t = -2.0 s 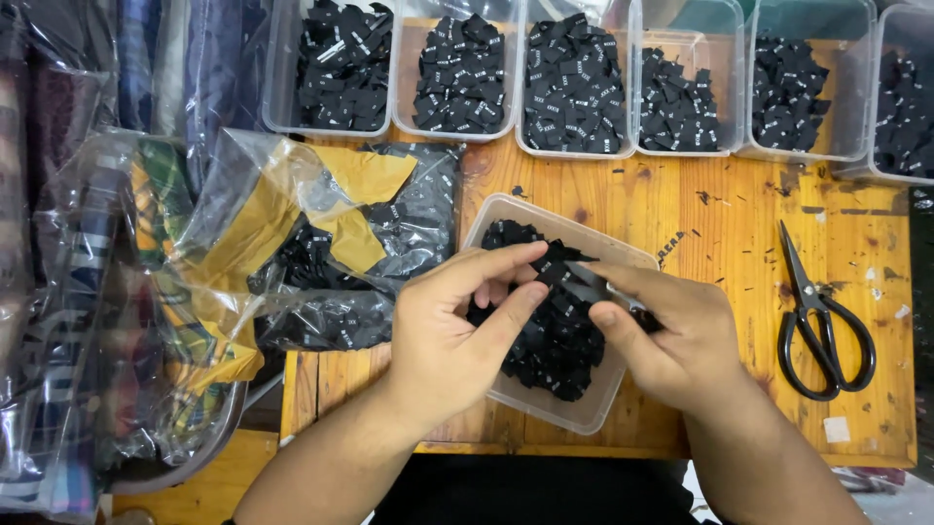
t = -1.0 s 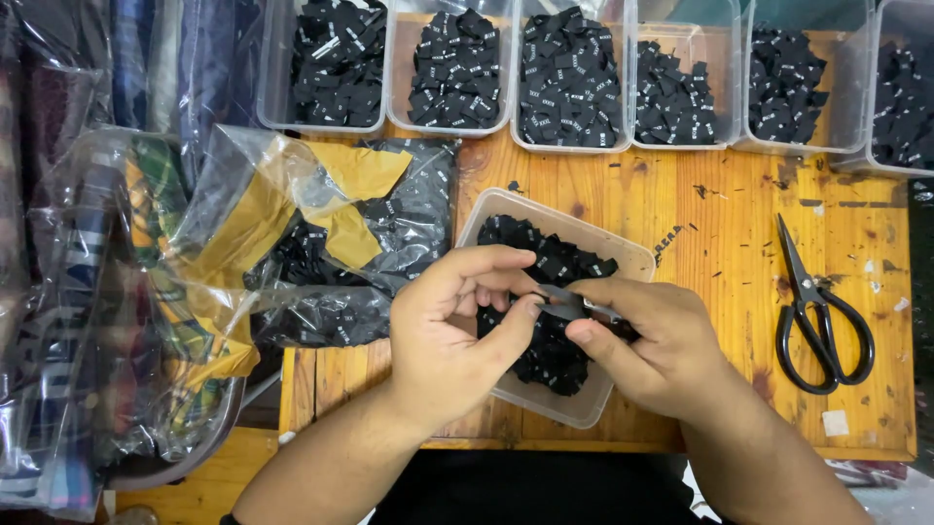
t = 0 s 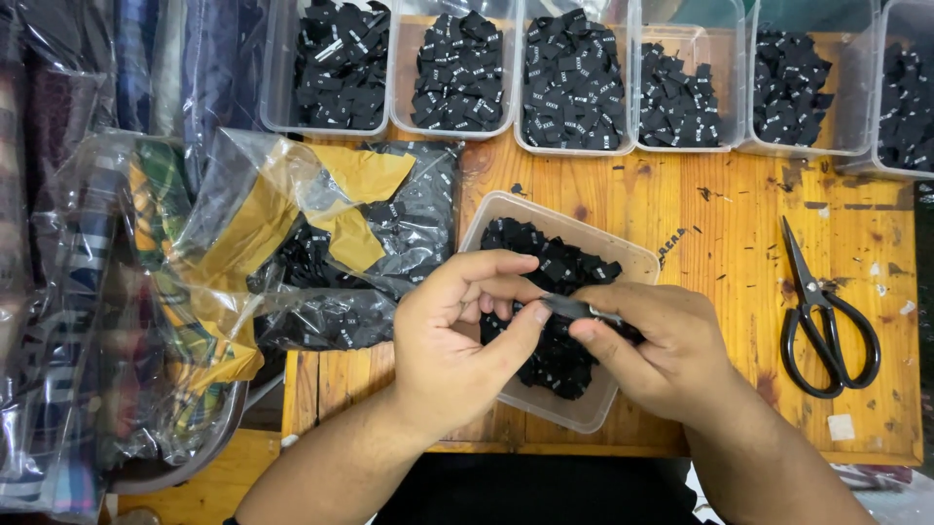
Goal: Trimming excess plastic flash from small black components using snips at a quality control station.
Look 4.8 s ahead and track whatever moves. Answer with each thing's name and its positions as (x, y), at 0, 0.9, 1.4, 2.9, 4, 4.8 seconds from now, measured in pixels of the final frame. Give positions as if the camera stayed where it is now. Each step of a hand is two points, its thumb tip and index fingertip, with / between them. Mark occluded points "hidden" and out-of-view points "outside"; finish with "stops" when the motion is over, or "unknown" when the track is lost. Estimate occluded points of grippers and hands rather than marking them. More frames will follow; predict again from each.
small black thread snips: (591, 312) (627, 309) (606, 317) (803, 192) (734, 159) (740, 167)
small black size label: (546, 300) (566, 317) (570, 319) (762, 160) hidden hidden
left hand: (544, 307)/(533, 262) (544, 309)/(556, 303) (544, 307)/(564, 311) (505, 318)/(510, 338) (511, 315)/(516, 325) (451, 258)/(469, 271)
right hand: (577, 327)/(568, 308) (596, 329)/(589, 296) (573, 332)/(575, 326) (768, 177)/(767, 188) (716, 155)/(711, 173) (722, 172)/(706, 152)

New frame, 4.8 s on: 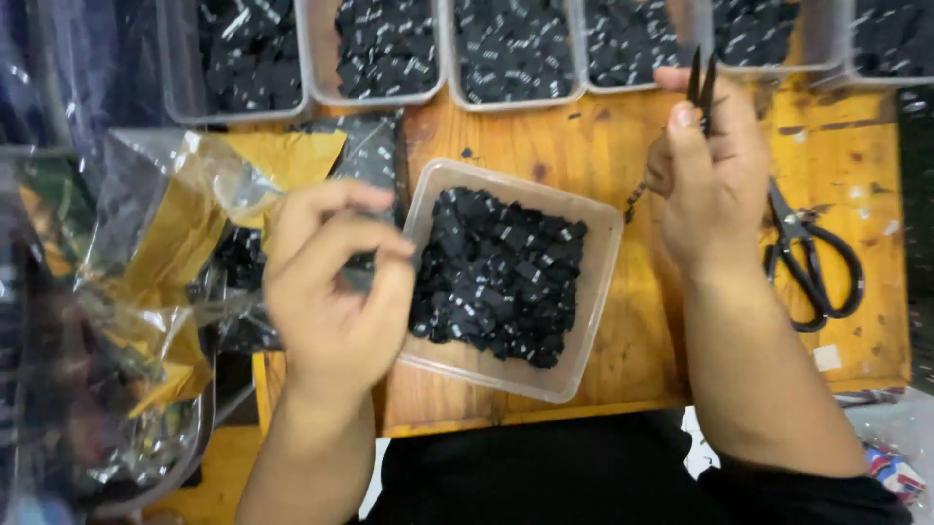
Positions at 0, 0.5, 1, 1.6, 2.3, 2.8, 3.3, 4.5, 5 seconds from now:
small black thread snips: (700, 99) (666, 127) (632, 146) (620, 170) (620, 175) (621, 177) (624, 175) (599, 269) (607, 266)
square clear tub of black labels: (504, 280) (504, 280) (504, 280) (519, 309) (502, 306) (510, 299) (511, 300) (509, 308) (509, 308)
left hand: (388, 244)/(407, 256) (425, 245)/(445, 239) (480, 260)/(497, 264) (486, 298)/(518, 285) (471, 285)/(490, 296) (431, 322)/(448, 348) (444, 312)/(454, 338) (528, 291)/(517, 268) (542, 296)/(535, 274)
right hand: (681, 108)/(663, 87) (628, 137)/(627, 113) (605, 143)/(594, 129) (590, 167)/(586, 145) (588, 163)/(586, 145) (592, 170)/(596, 153) (593, 170)/(591, 158) (560, 272)/(560, 276) (566, 274)/(566, 273)

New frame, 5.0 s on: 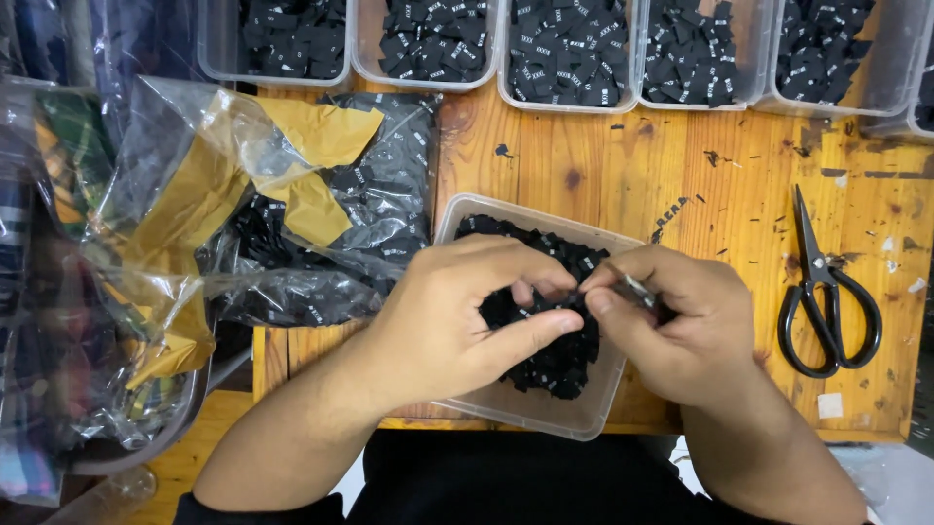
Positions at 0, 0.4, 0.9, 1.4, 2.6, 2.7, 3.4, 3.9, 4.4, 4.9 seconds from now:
small black thread snips: (638, 292) (640, 294) (606, 300) (593, 303) stops
small black size label: (574, 299) (566, 289) (549, 285) stops
left hand: (575, 318)/(568, 293) (549, 289)/(562, 282) (546, 285)/(547, 280) (546, 287)/(548, 281) (550, 291)/(550, 283) (548, 287)/(550, 279) (547, 290)/(547, 282) stops
right hand: (593, 293)/(593, 293) (600, 302)/(593, 275) (596, 321)/(575, 282) (570, 330)/(569, 296) (571, 328)/(565, 298) (574, 327)/(568, 295) stops

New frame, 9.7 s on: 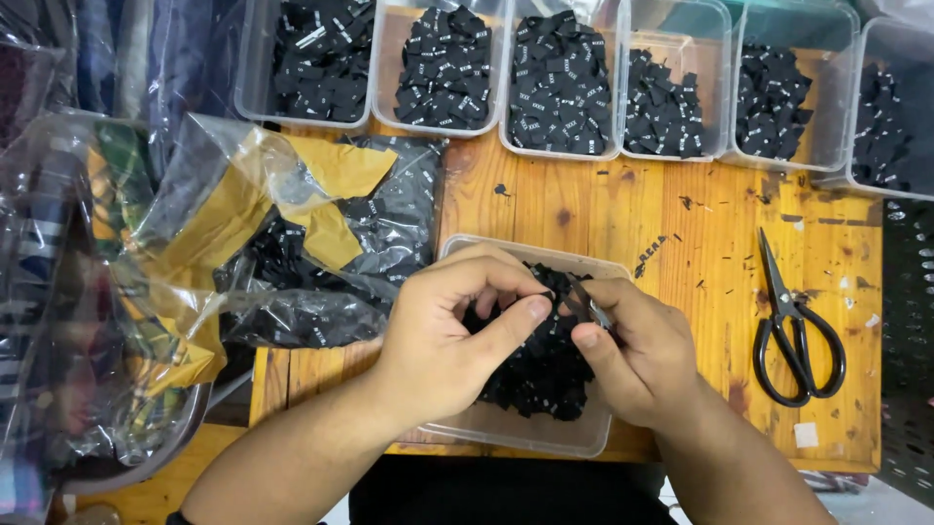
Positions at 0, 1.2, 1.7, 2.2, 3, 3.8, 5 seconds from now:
small black thread snips: (591, 309) (599, 305) (620, 308) (618, 305) (613, 318) (675, 312) (764, 276)
small black size label: (553, 300) (565, 305) (565, 321) (569, 311) (567, 320) (447, 110) hidden
left hand: (542, 303)/(545, 300) (552, 311)/(565, 299) (563, 337)/(574, 293) (554, 323)/(562, 292) (556, 324)/(557, 296) (447, 110)/(441, 113) (499, 286)/(508, 293)
right hand: (584, 332)/(568, 302) (591, 327)/(572, 299) (586, 315)/(584, 315) (589, 312)/(585, 305) (582, 324)/(580, 324) (642, 306)/(637, 299) (727, 280)/(723, 262)

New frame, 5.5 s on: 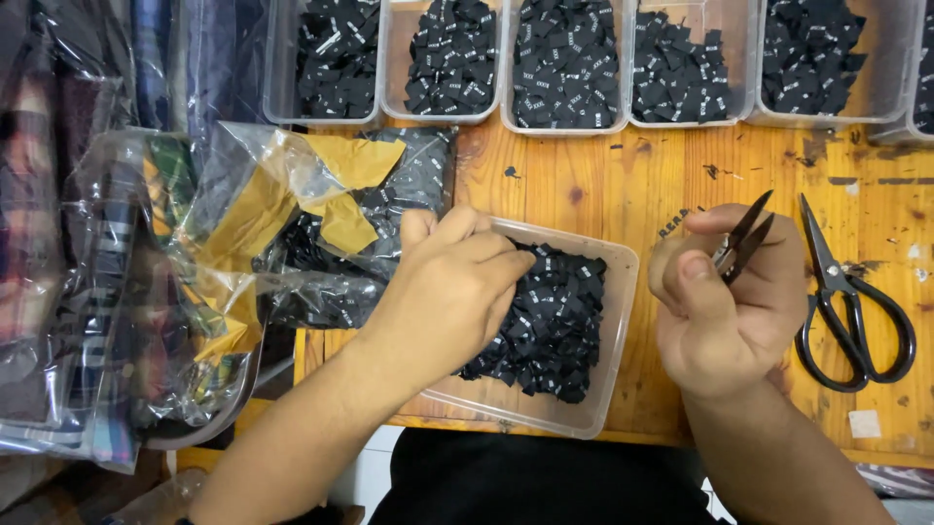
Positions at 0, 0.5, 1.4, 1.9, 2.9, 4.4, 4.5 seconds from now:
small black thread snips: (734, 248) (635, 298) (659, 272) (639, 273) (651, 277) (639, 294) (657, 283)
small black size label: hidden (564, 308) (588, 253) (575, 267) (573, 256) (554, 280) hidden
left hand: (514, 267)/(525, 273) (548, 309)/(567, 301) (451, 92)/(455, 80) (455, 63)/(469, 66) (569, 268)/(580, 241) (528, 272)/(525, 215) (529, 273)/(516, 218)
right hand: (695, 254)/(696, 231) (569, 326)/(614, 309) (593, 272)/(642, 285) (578, 281)/(625, 289) (584, 284)/(635, 293) (585, 287)/(586, 288) (606, 269)/(607, 277)

